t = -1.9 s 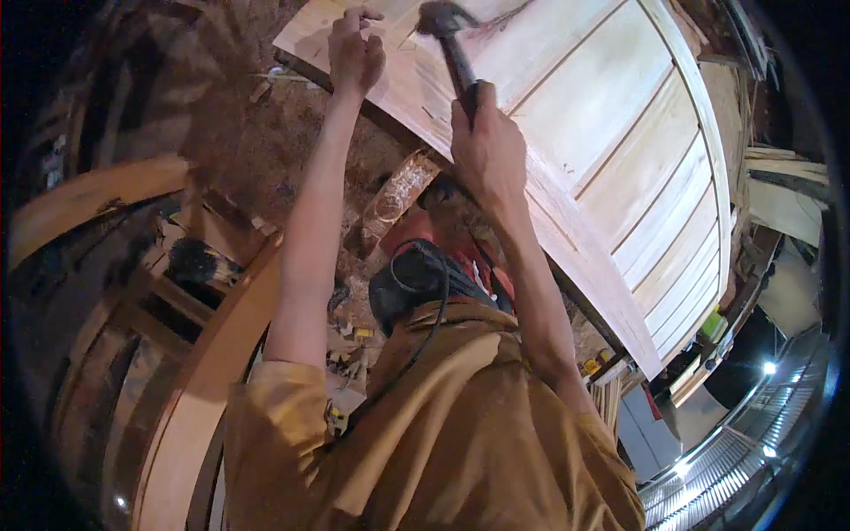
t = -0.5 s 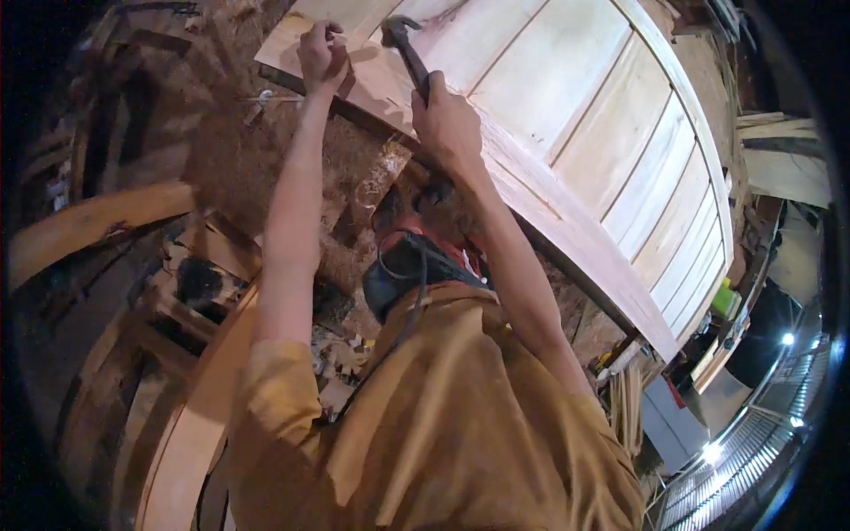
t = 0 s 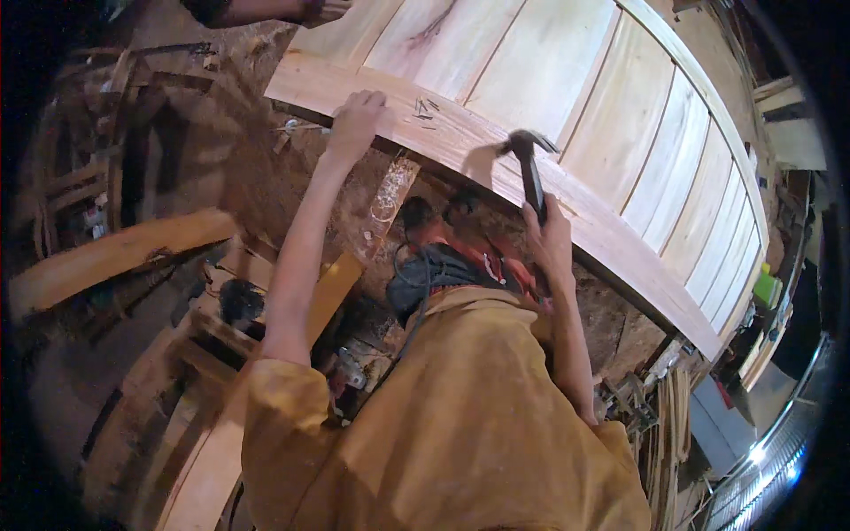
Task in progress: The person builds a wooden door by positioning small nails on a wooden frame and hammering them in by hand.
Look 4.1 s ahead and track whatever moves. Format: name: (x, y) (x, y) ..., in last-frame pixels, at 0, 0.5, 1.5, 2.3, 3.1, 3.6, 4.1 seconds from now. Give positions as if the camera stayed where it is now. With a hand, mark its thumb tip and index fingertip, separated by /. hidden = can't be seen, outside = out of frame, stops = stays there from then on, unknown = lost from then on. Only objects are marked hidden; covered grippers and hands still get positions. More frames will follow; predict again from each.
claw hammer with dark handle: (531, 178) (542, 198) (491, 132) (458, 121) (494, 139) (533, 181) (542, 189)
left hand: (380, 106)/(381, 102) (419, 81)/(417, 75) (437, 97)/(437, 91) (400, 67)/(399, 54) (417, 98)/(424, 89) (409, 108)/(414, 102) (402, 105)/(408, 97)
right hand: (526, 201)/(537, 203) (536, 220)/(545, 227) (488, 165)/(504, 159) (456, 147)/(475, 145) (501, 169)/(513, 158) (529, 178)/(536, 166) (433, 127)/(437, 125)

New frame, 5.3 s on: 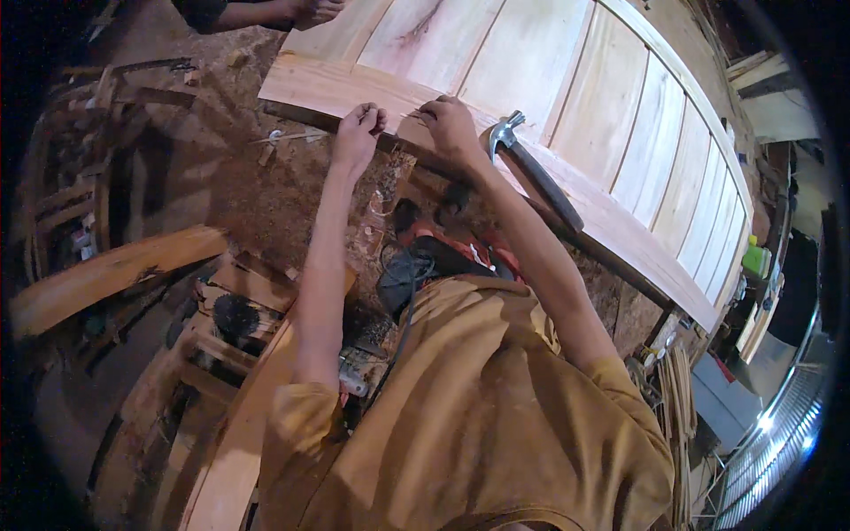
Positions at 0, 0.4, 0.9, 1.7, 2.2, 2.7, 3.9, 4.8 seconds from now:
claw hammer with dark handle: (534, 173) (534, 173) (534, 173) (534, 173) (534, 173) (534, 173) (496, 168) (154, 10)
bunch of small nails: (376, 125) (382, 134) (388, 134) (398, 134) hidden hidden hidden hidden
left hand: (372, 105)/(378, 101) (371, 106)/(383, 107) (367, 107)/(378, 118) (400, 116)/(397, 120) (383, 146)/(380, 160) (366, 148)/(370, 152) (196, 134)/(200, 134) (175, 38)/(181, 43)
right hand: (426, 112)/(423, 106) (413, 110)/(423, 103) (432, 119)/(433, 112) (422, 128)/(430, 121) (425, 135)/(427, 133) (425, 132)/(433, 130) (478, 182)/(488, 196) (159, 22)/(165, 16)

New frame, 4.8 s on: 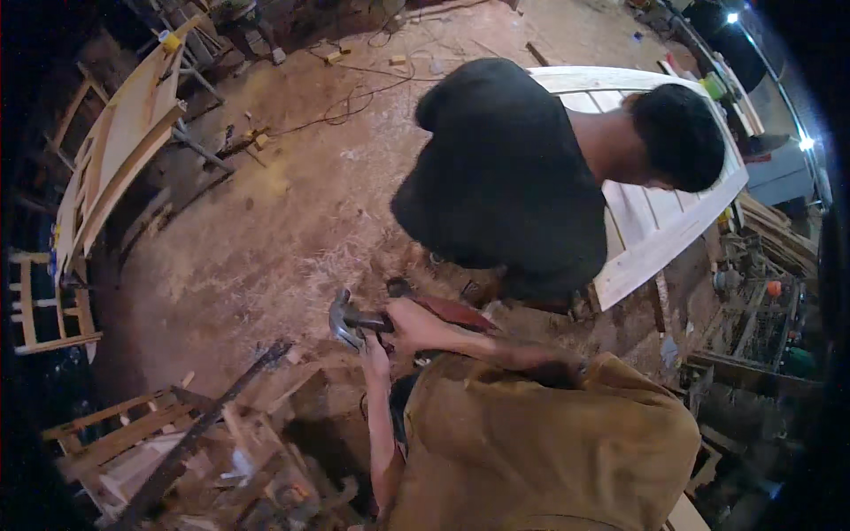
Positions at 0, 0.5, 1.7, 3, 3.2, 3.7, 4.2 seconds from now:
claw hammer with dark handle: (372, 321) (294, 162) (476, 24) (527, 91) (520, 84) (521, 81) (523, 78)
left hand: (369, 335)/(384, 335) (303, 191)/(313, 206) (459, 28)/(458, 32) (596, 86)/(596, 89) (588, 99)/(589, 100) (572, 108)/(572, 111) (573, 113)/(572, 115)
right hand: (388, 332)/(382, 319) (309, 192)/(316, 181) (459, 32)/(462, 39) (515, 98)/(516, 106) (508, 89)/(506, 95) (513, 80)/(502, 84) (517, 76)/(506, 80)

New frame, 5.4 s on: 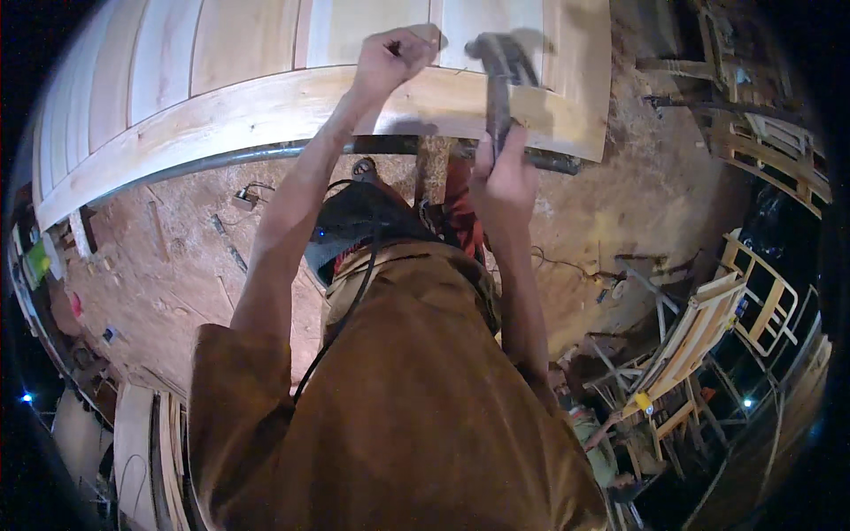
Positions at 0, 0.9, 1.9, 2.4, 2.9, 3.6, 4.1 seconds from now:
claw hammer with dark handle: (499, 104) (487, 102) (434, 114) (450, 124) stops
bunch of small nails: (394, 49) (325, 67) (351, 81) (398, 100) hidden hidden hidden
single small nail: hidden hidden hidden hidden (474, 125) (478, 100) hidden
left hand: (423, 48)/(428, 47) (348, 43)/(348, 47) (313, 46)/(351, 30) (369, 61)/(394, 55) (466, 122)/(463, 125) (475, 103)/(475, 102) (581, 124)/(581, 119)
right hand: (481, 137)/(504, 125) (465, 123)/(486, 118) (444, 121)/(451, 104) (406, 110)/(413, 97) (478, 128)/(483, 126) (485, 114)/(490, 106) (556, 160)/(562, 155)

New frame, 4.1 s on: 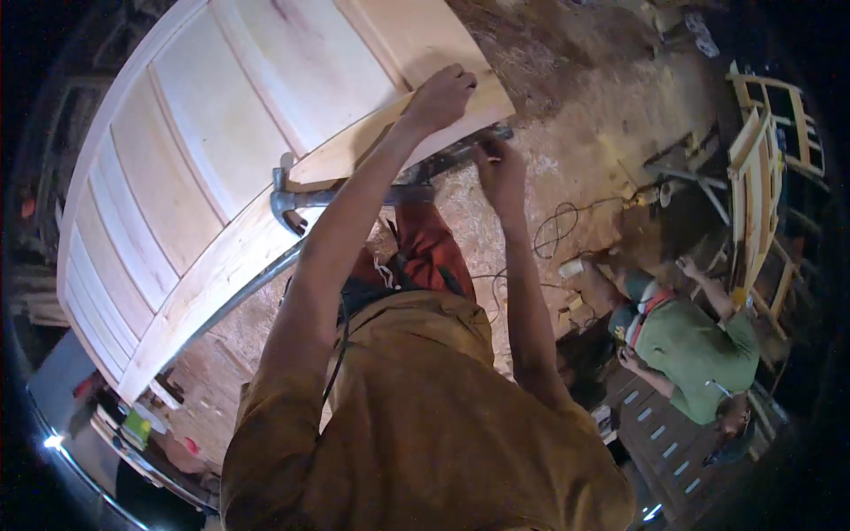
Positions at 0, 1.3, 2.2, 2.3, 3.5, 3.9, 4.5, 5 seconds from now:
claw hammer with dark handle: (339, 198) (500, 175) (438, 136) (435, 134) (403, 131) (463, 164) (488, 209) (421, 223)
left hand: (471, 90)/(470, 85) (391, 93)/(392, 84) (396, 99)/(398, 95) (392, 100)/(397, 95) (333, 77)/(341, 76) (428, 57)/(416, 48) (327, 114)/(332, 102) (226, 242)/(226, 230)
right hand: (467, 145)/(475, 133) (498, 211)/(497, 211) (439, 156)/(457, 147) (437, 156)/(455, 146) (415, 152)/(434, 147) (456, 181)/(464, 182) (481, 218)/(485, 217) (423, 228)/(432, 210)

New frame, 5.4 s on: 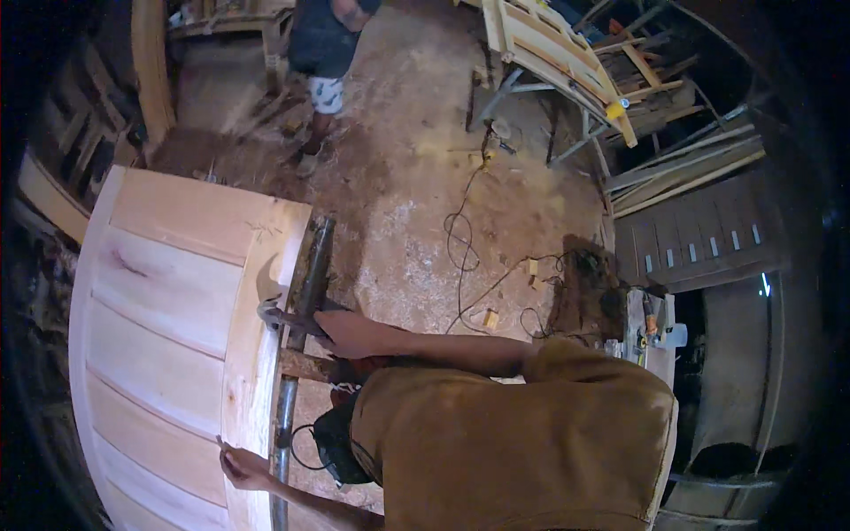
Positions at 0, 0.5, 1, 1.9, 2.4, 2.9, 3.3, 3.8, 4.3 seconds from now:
claw hammer with dark handle: (308, 327) (328, 295) (321, 302) (234, 428) (226, 424) (231, 429) (240, 420) (319, 338) (337, 324)
left hand: (227, 452)/(221, 449) (223, 439)/(218, 437) (224, 435)/(221, 434) (230, 436)/(224, 434) (209, 453)/(206, 452) (209, 467)/(210, 465) (212, 454)/(207, 459) (223, 297)/(218, 289) (259, 238)/(254, 229)
right hand: (323, 339)/(325, 325) (329, 314)/(336, 308) (322, 316)/(331, 311) (252, 433)/(243, 419) (248, 434)/(238, 419) (251, 436)/(242, 419) (257, 425)/(249, 409) (328, 344)/(330, 333) (342, 331)/(341, 316)

